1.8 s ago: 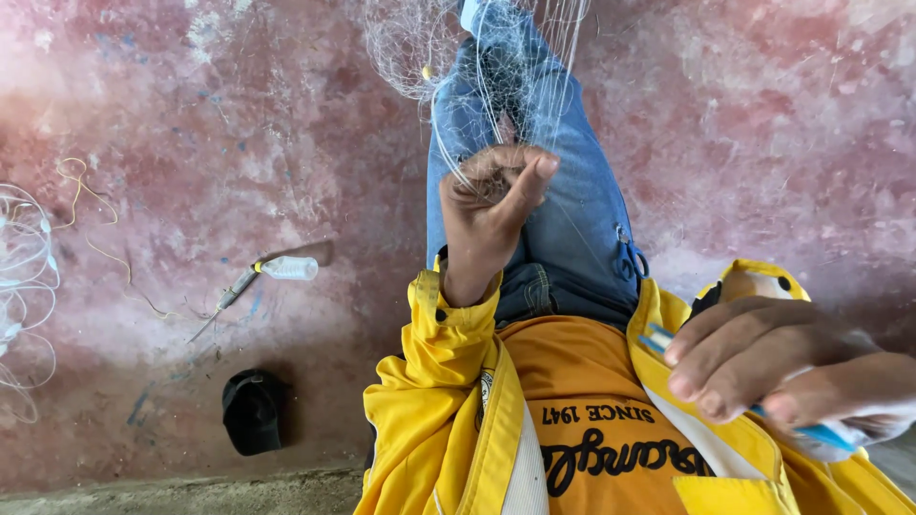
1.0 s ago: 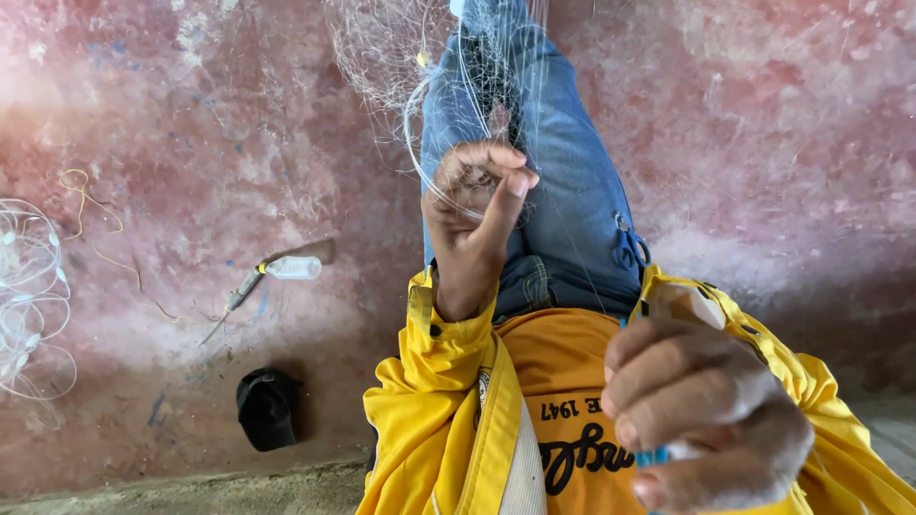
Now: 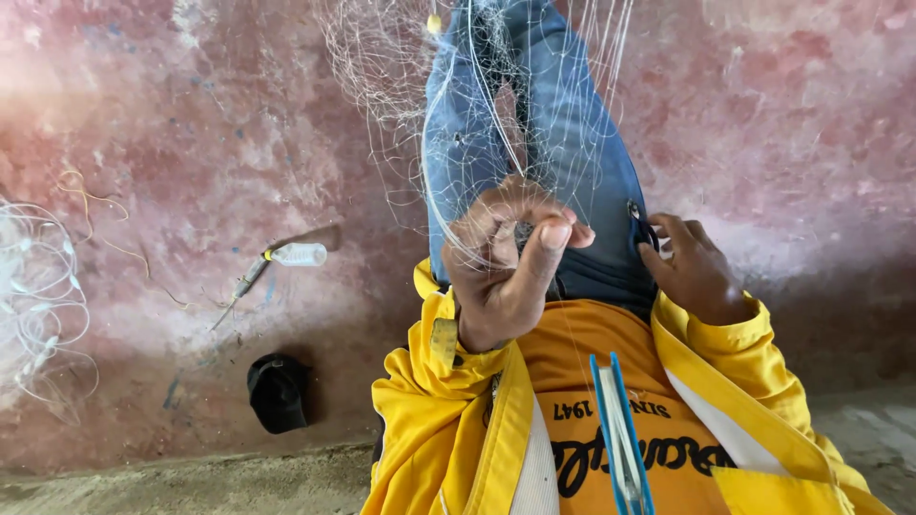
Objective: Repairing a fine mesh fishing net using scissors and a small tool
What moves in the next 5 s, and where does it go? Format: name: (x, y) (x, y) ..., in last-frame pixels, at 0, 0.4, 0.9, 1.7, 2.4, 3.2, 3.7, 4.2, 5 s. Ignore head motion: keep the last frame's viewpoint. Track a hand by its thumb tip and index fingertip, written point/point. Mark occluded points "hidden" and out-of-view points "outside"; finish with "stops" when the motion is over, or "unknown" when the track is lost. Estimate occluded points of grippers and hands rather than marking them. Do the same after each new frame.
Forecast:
fine mesh fishing net with yellow floats: (472, 122) (475, 119) (483, 109) (492, 103) (475, 111) (473, 118) (470, 117) (470, 110) (468, 92)
blue-handled scissors: (640, 232) (643, 237) (676, 259) (653, 199) (652, 200) (656, 201) (653, 204) (651, 237) (646, 257)
left hand: (556, 228)/(557, 225) (564, 237)/(568, 232) (568, 229)/(576, 224) (590, 240)/(595, 228) (579, 239)/(589, 231) (576, 239)/(589, 228) (579, 239)/(587, 229) (567, 231)/(567, 204) (546, 236)/(541, 196)
right hand: (644, 248)/(649, 219) (646, 269)/(648, 248) (685, 285)/(671, 254) (641, 189)/(649, 171) (644, 178)/(656, 167) (652, 179)/(664, 172) (654, 186)/(663, 175) (653, 267)/(647, 218) (654, 282)/(645, 237)

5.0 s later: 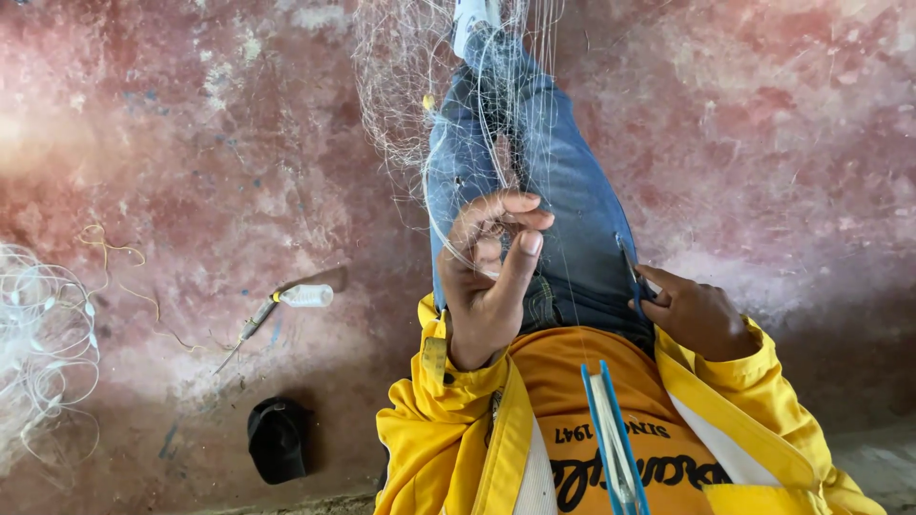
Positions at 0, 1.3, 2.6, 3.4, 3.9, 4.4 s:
fine mesh fishing net with yellow floats: (465, 122) (443, 133) (446, 123) (440, 128) (424, 141) (406, 151)
blue netting needle: (614, 439) (614, 439) (614, 439) (657, 293) (649, 259) (649, 249)
blue-handled scissors: (635, 279) (621, 256) (625, 259) hidden hidden hidden
left hand: (533, 236)/(529, 206) (496, 232)/(504, 204) (463, 218)/(490, 192) (413, 203)/(424, 189) (399, 209)/(407, 194) (367, 217)/(375, 202)
right hand: (645, 303)/(634, 263) (625, 269)/(620, 235) (649, 447)/(660, 365) (633, 291)/(619, 281) (617, 261)/(608, 254) (614, 258)/(606, 249)

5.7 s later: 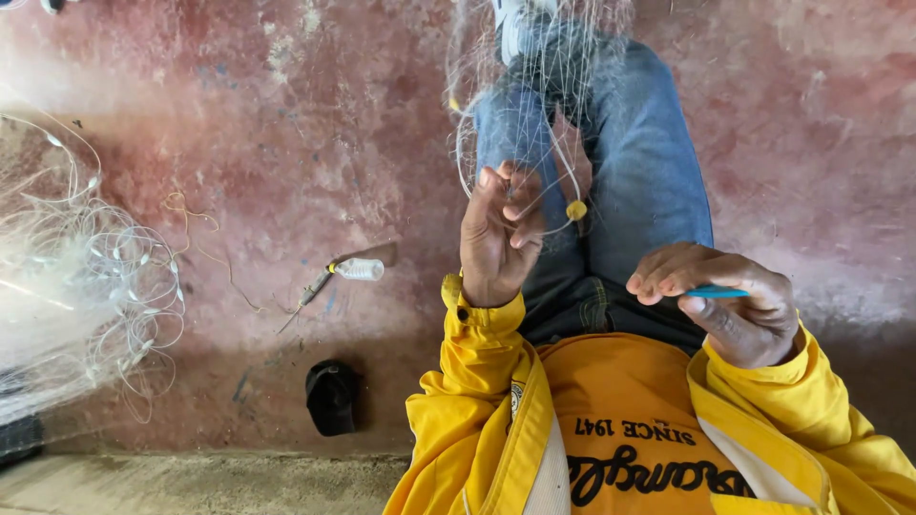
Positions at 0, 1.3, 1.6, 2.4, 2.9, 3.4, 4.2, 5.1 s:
fine mesh fishing net with yellow floats: (527, 107) (580, 116) (588, 111) (589, 108) (585, 105) (578, 113) (571, 107) (575, 95)
blue netting needle: (708, 292) (736, 279) (741, 309) (710, 307) (696, 301) (693, 301) (725, 297) (733, 312)
left hand: (488, 172)/(504, 175) (529, 183)/(572, 167) (529, 180)/(603, 167) (579, 202)/(596, 203) (533, 195)/(533, 198) (547, 212)/(538, 208) (548, 220)/(522, 237) (550, 174)/(610, 135)
right hand: (692, 301)/(674, 291) (732, 287)/(707, 277) (748, 312)/(718, 301) (717, 316)/(684, 308) (700, 310)/(671, 300) (693, 311)/(672, 299) (721, 308)/(698, 298) (732, 316)/(699, 318)

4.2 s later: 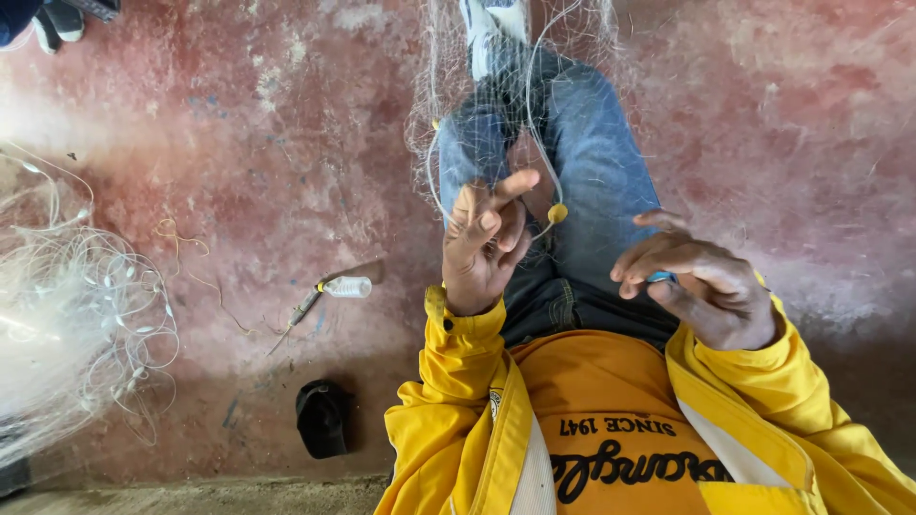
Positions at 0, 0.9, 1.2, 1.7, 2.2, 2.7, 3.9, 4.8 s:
fine mesh fishing net with yellow floats: (512, 112) (516, 101) (519, 99) (515, 99) (506, 99) (493, 117) (407, 133) (401, 121)
blue netting needle: (660, 278) (665, 289) (689, 131) (608, 108) (630, 77) (778, 242) (700, 245) (629, 218)
left hand: (498, 215)/(479, 233) (496, 172)/(553, 138) (493, 202)/(539, 128) (492, 196)/(532, 130) (508, 205)/(544, 184) (509, 212)/(539, 203) (416, 231)/(420, 230) (401, 228)/(411, 215)
right hand: (655, 287)/(635, 279) (660, 291)/(633, 296) (659, 156)/(655, 144) (549, 136)/(560, 142) (560, 128)/(574, 61) (747, 265)/(711, 262) (687, 254)/(649, 235) (630, 233)/(587, 231)

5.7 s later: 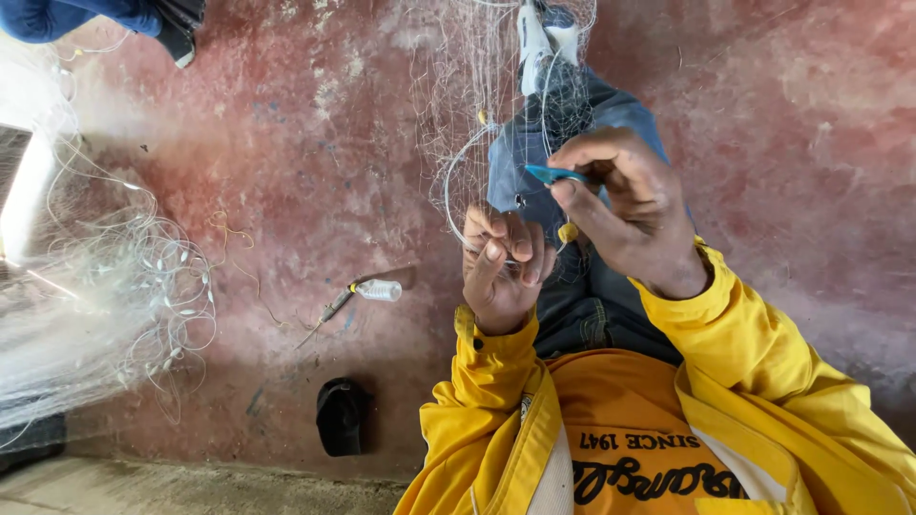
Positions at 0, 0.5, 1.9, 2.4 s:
fine mesh fishing net with yellow floats: (494, 122) (513, 122) (531, 111) (545, 113)
blue netting needle: (558, 176) (569, 170) (585, 179) (665, 186)
left hand: (500, 244)/(501, 238) (508, 247)/(502, 225) (532, 259)/(527, 226) (538, 263)/(531, 222)
right hand: (561, 184)/(562, 159) (575, 180)/(584, 159) (596, 194)/(608, 158) (675, 200)/(657, 170)

